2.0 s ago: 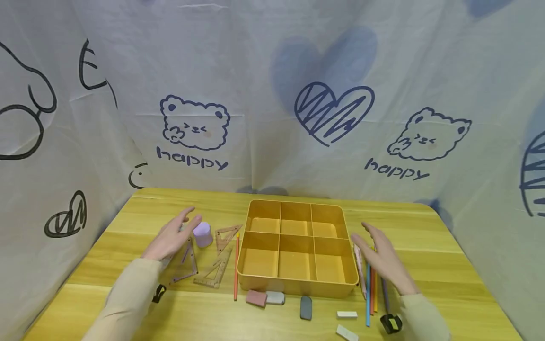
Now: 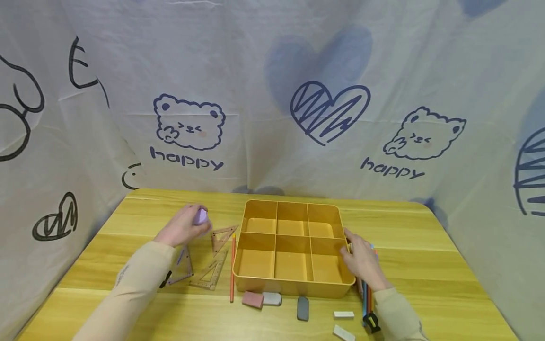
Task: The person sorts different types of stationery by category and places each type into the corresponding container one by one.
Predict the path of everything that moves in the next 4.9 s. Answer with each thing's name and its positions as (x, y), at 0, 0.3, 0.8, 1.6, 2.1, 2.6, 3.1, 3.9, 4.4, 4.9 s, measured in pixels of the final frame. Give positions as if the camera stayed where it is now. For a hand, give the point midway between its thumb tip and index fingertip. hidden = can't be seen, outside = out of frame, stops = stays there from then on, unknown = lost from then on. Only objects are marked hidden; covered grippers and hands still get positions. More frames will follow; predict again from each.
purple pencil sharpener: (201, 217) (209, 209) (232, 199) (278, 206) (297, 211) (299, 217) (296, 220) (291, 225) stops
left hand: (211, 217) (220, 209) (243, 198) (282, 202) (297, 210) (293, 218) (292, 222) (295, 215) (254, 194) (185, 215)

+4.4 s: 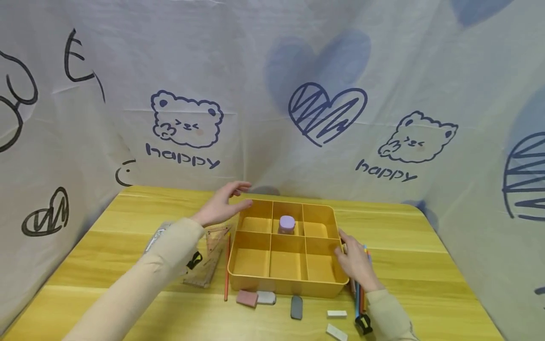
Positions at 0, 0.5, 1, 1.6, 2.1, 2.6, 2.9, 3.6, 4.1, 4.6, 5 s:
clear plastic compass case: (157, 239) (157, 239) (157, 239) (157, 239) (158, 246) (161, 241) (164, 233) (193, 212) (218, 213) (242, 217) (252, 220)
left hand: (251, 193) (180, 213) (161, 232) (161, 239) (163, 242) (164, 232) (167, 225) (198, 207) (221, 208) (242, 218) (253, 221)

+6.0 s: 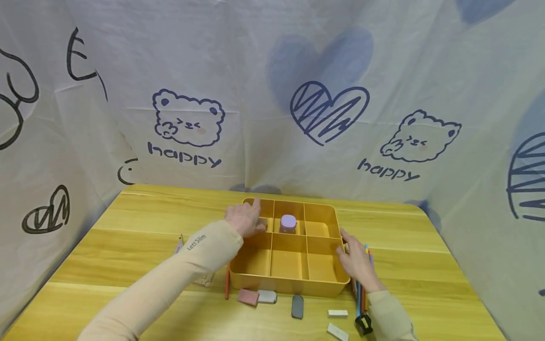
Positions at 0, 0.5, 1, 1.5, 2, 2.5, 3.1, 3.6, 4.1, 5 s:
left hand: (260, 216) (256, 217) (241, 225) (243, 229) stops
right hand: (335, 233) (335, 232) (335, 232) (335, 232) (334, 232) (341, 237) (369, 269) (367, 266) (368, 265) (374, 256)

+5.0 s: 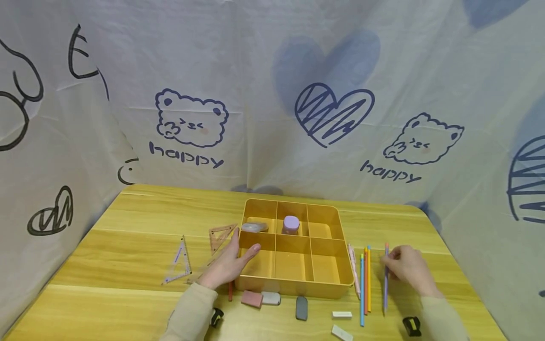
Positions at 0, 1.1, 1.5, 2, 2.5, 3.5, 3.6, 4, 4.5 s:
gray-purple pencil with orange tip: (386, 278) (383, 246) (374, 238) (361, 232) (351, 227) (343, 229) (343, 230) (340, 232) (341, 237)
right hand: (377, 258) (382, 230) (375, 225) (360, 223) (353, 220) (341, 230) (340, 231) (338, 232) (336, 235)

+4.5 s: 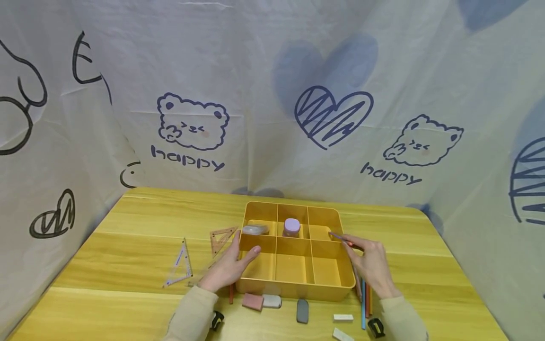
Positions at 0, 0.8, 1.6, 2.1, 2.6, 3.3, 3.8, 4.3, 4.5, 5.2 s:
yellow pencil with blue tip: (370, 296) (370, 296) (370, 296) (370, 296) (373, 283) (376, 282) (378, 272) (388, 257) (393, 247) (397, 246)
right hand: (337, 237) (368, 248) (363, 262) (365, 264) (365, 267) (364, 265) (368, 253) (373, 236) (376, 231) (379, 227)

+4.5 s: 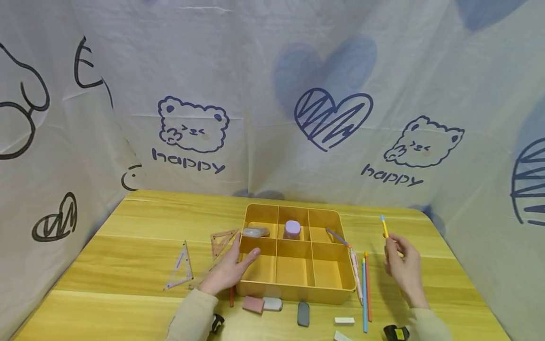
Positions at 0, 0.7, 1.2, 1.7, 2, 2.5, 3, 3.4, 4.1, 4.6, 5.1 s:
yellow pencil with blue tip: (390, 251) (394, 250) (386, 241) (381, 234) (386, 233) (381, 232) (375, 233) (363, 235) (345, 238) (342, 239) (341, 242)
right hand: (377, 233) (380, 228) (376, 230) (376, 234) (380, 232) (379, 232) (375, 233) (362, 235) (343, 236) (337, 239) (335, 240)

